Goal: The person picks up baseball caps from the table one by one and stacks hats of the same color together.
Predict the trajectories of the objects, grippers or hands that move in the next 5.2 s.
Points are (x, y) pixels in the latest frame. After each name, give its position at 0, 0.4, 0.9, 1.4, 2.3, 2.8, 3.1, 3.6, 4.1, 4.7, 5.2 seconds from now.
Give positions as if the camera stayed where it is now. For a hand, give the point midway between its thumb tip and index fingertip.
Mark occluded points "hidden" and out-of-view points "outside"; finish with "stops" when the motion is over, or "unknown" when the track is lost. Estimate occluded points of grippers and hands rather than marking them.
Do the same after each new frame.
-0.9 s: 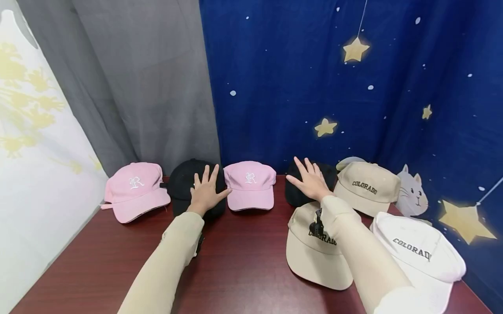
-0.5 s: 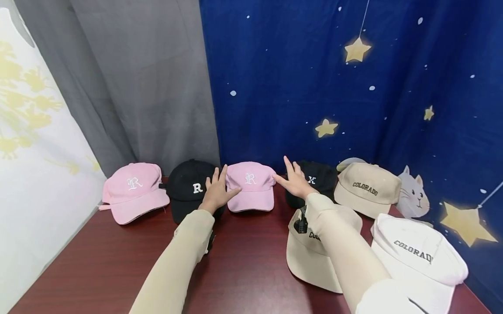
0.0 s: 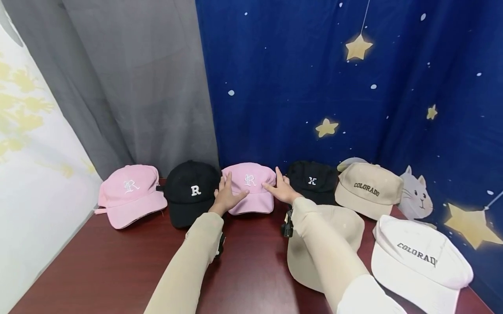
pink baseball cap with R logo: (249, 187) (249, 186) (248, 186) (249, 186) (250, 187) (251, 188) (250, 193) (248, 203) (248, 223) (248, 235) (248, 238)
left hand: (233, 182) (233, 183) (236, 184) (237, 185) (237, 185) (237, 185) (235, 189) (232, 199) (231, 220) (231, 235) (230, 238)
right hand: (266, 175) (265, 182) (265, 184) (260, 186) (260, 186) (262, 187) (261, 190) (260, 201) (262, 221) (262, 232) (262, 235)

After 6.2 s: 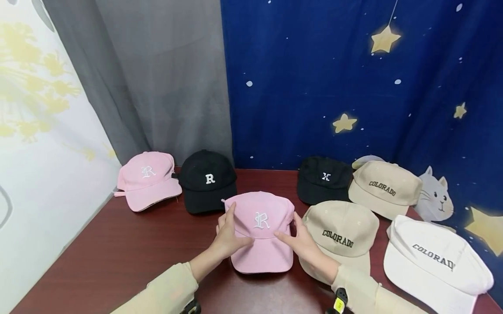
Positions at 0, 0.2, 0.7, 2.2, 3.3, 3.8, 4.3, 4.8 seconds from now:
left hand: (239, 222) (236, 211) (214, 187) (169, 173) (141, 187) (137, 191) (136, 189) (135, 187)
right hand: (279, 222) (280, 211) (262, 173) (208, 167) (189, 171) (177, 173) (170, 177) (166, 182)

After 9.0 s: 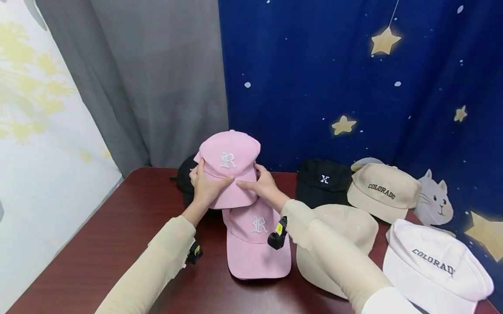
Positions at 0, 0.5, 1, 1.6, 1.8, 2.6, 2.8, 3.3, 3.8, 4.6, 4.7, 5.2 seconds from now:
pink baseball cap with R logo: (229, 167) (246, 179) (253, 187) (258, 203) (259, 206) (261, 219) (261, 221) stops
left hand: (212, 167) (229, 178) (236, 187) (240, 203) (241, 205) (243, 217) (243, 219) (242, 222) (242, 224) stops
right hand: (242, 173) (259, 185) (267, 193) (271, 209) (272, 211) (275, 226) (275, 230) (274, 231) unknown

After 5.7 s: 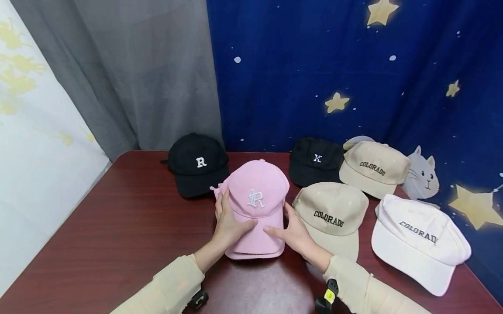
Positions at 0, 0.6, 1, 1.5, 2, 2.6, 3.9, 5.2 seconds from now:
beige COLORADO baseball cap: (329, 222) (329, 222) (329, 222) (329, 222) (329, 222) (329, 222) (334, 225) (331, 254)
left hand: (236, 205) (250, 193) (270, 186) (302, 191) (308, 199) (307, 205) (316, 207) (309, 236)
right hand: (271, 214) (286, 203) (308, 195) (350, 194) (361, 206) (350, 211) (350, 210) (347, 233)

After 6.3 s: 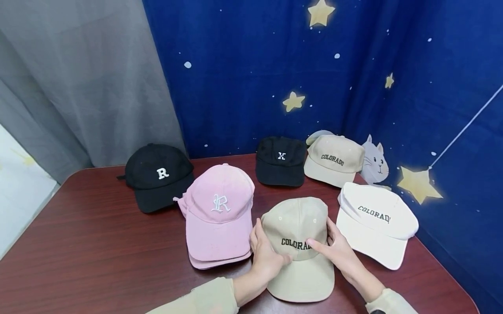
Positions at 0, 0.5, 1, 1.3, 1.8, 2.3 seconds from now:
left hand: (270, 238) (275, 218) (289, 184) (293, 166) (305, 148) (307, 145)
right hand: (314, 226) (327, 215) (342, 180) (348, 160) (351, 147) (347, 148)

